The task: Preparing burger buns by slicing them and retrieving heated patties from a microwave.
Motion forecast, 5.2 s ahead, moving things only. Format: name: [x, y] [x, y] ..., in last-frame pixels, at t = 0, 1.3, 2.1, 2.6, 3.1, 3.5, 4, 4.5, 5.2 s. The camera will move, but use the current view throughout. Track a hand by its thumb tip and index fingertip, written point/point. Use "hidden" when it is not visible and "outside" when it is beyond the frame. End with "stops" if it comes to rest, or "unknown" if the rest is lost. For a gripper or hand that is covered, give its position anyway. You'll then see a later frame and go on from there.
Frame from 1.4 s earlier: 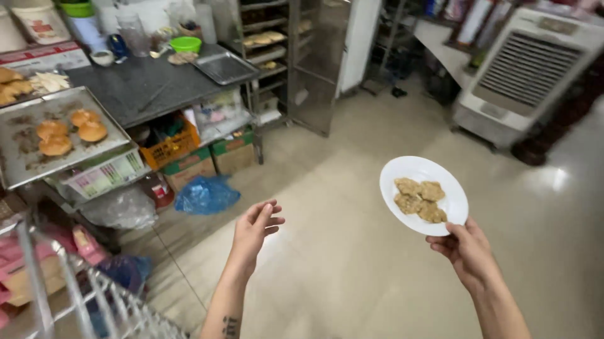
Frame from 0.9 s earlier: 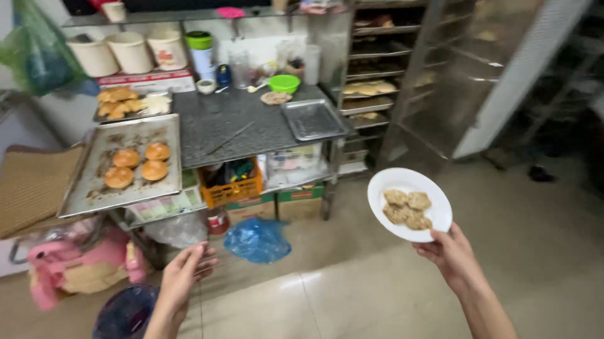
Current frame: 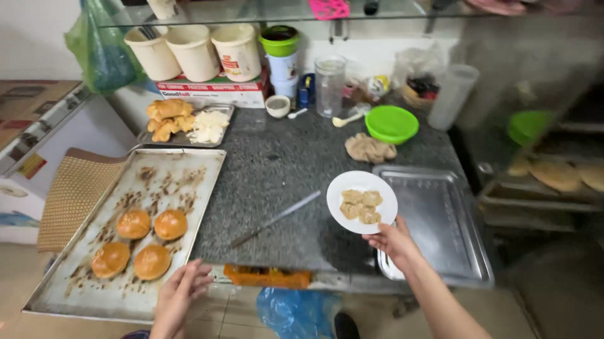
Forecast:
white plate with cooked patties: [361, 202] [290, 132] [228, 143] [242, 103] hidden hidden hidden hidden hidden
left hand: [191, 268]/[202, 264] [214, 250]/[197, 252] outside [250, 331]/[233, 336] outside outside outside outside outside
right hand: [381, 228]/[387, 214] [304, 142]/[305, 135] [240, 154]/[236, 147] [225, 149]/[217, 148] [216, 202]/[199, 215] outside outside outside outside

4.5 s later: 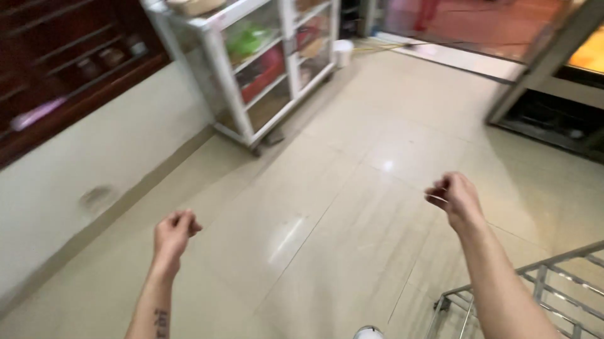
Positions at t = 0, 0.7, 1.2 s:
left hand: [190, 213]/[195, 219] [285, 131]/[287, 135] [424, 91]/[422, 96]
right hand: [446, 175]/[444, 176] [552, 187]/[554, 186] outside

